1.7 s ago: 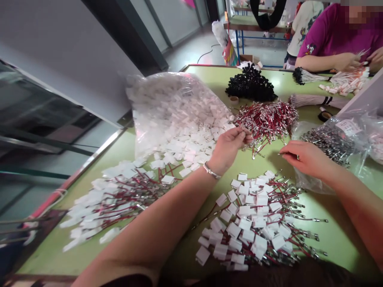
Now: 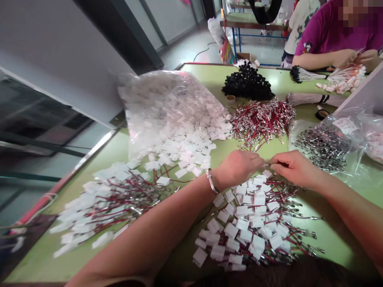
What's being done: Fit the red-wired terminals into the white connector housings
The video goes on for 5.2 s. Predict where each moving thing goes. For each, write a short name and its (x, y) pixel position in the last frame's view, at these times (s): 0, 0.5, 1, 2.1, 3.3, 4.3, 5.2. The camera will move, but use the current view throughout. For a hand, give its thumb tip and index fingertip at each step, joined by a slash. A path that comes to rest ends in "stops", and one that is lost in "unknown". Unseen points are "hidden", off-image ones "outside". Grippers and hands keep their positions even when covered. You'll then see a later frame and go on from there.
red wire with metal terminals: (264, 163) (266, 159) (260, 158) (278, 153) (278, 155) (273, 156) (270, 163)
small metal terminal clip: (268, 163) (269, 159) (271, 160) (273, 153) (272, 153) (267, 155) hidden
white connector housing: hidden hidden hidden hidden (223, 136) (258, 155) (260, 162)
left hand: (264, 166)/(259, 171) (263, 158)/(259, 168) (236, 127)/(234, 140) (236, 140)/(239, 144) (225, 139)/(226, 139) (256, 153)/(260, 150) (261, 161)/(261, 161)
right hand: (273, 166)/(270, 172) (272, 161)/(271, 167) (272, 162)/(274, 169) (277, 152)/(279, 163) (272, 152)/(273, 159) (272, 157)/(269, 162) (269, 163)/(269, 171)

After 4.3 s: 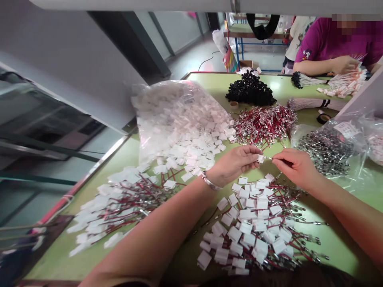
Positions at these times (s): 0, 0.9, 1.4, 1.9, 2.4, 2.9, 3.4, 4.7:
red wire with metal terminals: (275, 160) (272, 167) (272, 167) (274, 187) hidden hidden hidden hidden
white connector housing: (260, 159) (262, 166) (264, 168) (261, 187) (263, 183) stops
red wire with metal terminals: hidden hidden hidden hidden hidden (260, 160) (246, 147) (266, 158)
small metal terminal clip: hidden hidden hidden hidden hidden hidden (293, 154) (272, 158)
left hand: (258, 157)/(262, 154) (263, 165)/(263, 165) (266, 168)/(266, 167) (250, 150)/(253, 149) (258, 162)/(258, 163) (261, 160)/(259, 164) (247, 148)/(250, 149) (261, 155)/(260, 164)
right hand: (274, 161)/(271, 166) (271, 167)/(271, 175) (272, 167)/(270, 173) (270, 185)/(273, 193) (307, 147)/(308, 144) (306, 150)/(305, 151) (298, 156)/(295, 158) (274, 157)/(276, 161)

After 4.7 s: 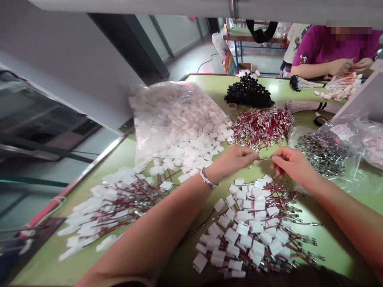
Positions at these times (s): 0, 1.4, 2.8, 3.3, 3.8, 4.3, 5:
red wire with metal terminals: (262, 159) (278, 156) (271, 178) hidden hidden hidden hidden
white connector housing: hidden (233, 147) (259, 177) (267, 178) stops
red wire with metal terminals: hidden hidden (253, 151) (266, 156) (277, 150) (276, 158) (269, 164)
white connector housing: hidden hidden hidden hidden hidden (229, 137) (260, 157)
left hand: (258, 156)/(256, 165) (233, 150)/(232, 147) (260, 156)/(255, 157) (264, 161)/(262, 166) (212, 154)/(215, 154) (230, 144)/(234, 146) (258, 156)/(260, 152)
right hand: (271, 158)/(272, 162) (274, 156)/(270, 160) (265, 178)/(267, 186) (266, 156)/(265, 162) (276, 151)/(272, 151) (274, 161)/(273, 164) (267, 165)/(273, 176)

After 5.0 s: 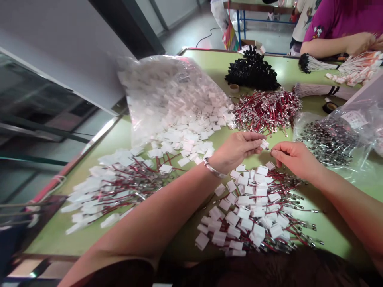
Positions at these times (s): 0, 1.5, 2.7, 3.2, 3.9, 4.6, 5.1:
white connector housing: (264, 144) (271, 166) hidden hidden hidden hidden hidden
red wire with metal terminals: hidden (258, 140) (269, 144) (271, 156) (265, 166) (259, 144) (256, 139)
left hand: (263, 143)/(265, 139) (261, 137)/(263, 146) (268, 147)/(270, 152) (264, 157)/(262, 160) (272, 167)/(255, 178) (262, 144)/(256, 156) (246, 141)/(257, 136)
right hand: (272, 153)/(278, 165) (304, 139)/(300, 139) (278, 146)/(271, 146) (275, 158)/(272, 163) (284, 123)/(283, 118) (281, 128)/(281, 129) (261, 138)/(256, 138)

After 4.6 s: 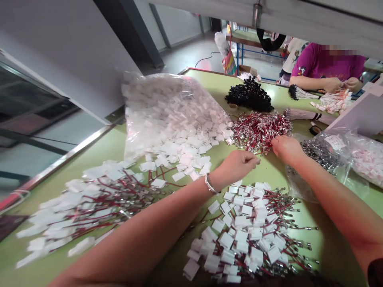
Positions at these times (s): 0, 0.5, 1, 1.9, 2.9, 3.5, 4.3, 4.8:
red wire with metal terminals: hidden hidden hidden (261, 162) (267, 165) (269, 166) (255, 157) (275, 158)
left hand: (258, 161)/(252, 172) (243, 157)/(253, 153) (254, 156)/(252, 157) (262, 164)/(259, 166) (265, 167)/(263, 175) (256, 167)/(259, 166) (197, 177)/(197, 152) (220, 155)/(217, 147)
right hand: (275, 146)/(275, 147) (257, 154)/(252, 155) (299, 162)/(299, 162) (286, 163)/(283, 164) (276, 169)/(269, 171) (270, 172)/(264, 171) (269, 159)/(266, 164) (283, 158)/(279, 160)

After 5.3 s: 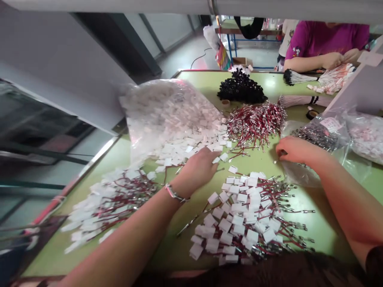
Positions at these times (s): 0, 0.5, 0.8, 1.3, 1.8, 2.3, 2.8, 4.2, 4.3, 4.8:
red wire with metal terminals: (278, 157) (259, 147) (258, 148) (260, 152) (260, 155) (261, 179) hidden hidden hidden hidden
white connector housing: hidden (246, 145) (248, 149) (250, 152) (252, 155) (251, 181) stops
red wire with metal terminals: hidden hidden hidden hidden hidden (209, 172) hidden (230, 133) (246, 144) (247, 149)
left hand: (216, 164)/(222, 157) (244, 142)/(244, 144) (246, 148)/(247, 147) (249, 149)/(251, 151) (250, 153)/(252, 154) (227, 149)/(224, 150) (221, 154)/(222, 158) (235, 134)/(236, 133) (246, 144)/(248, 145) (249, 149)/(248, 156)
right hand: (283, 156)/(281, 157) (266, 146)/(267, 150) (259, 150)/(259, 153) (259, 153)/(261, 159) (257, 155)/(260, 161) (258, 170)/(267, 178) (298, 145)/(293, 148) (263, 148)/(261, 150) (259, 147)/(258, 149) (257, 149)/(256, 153)

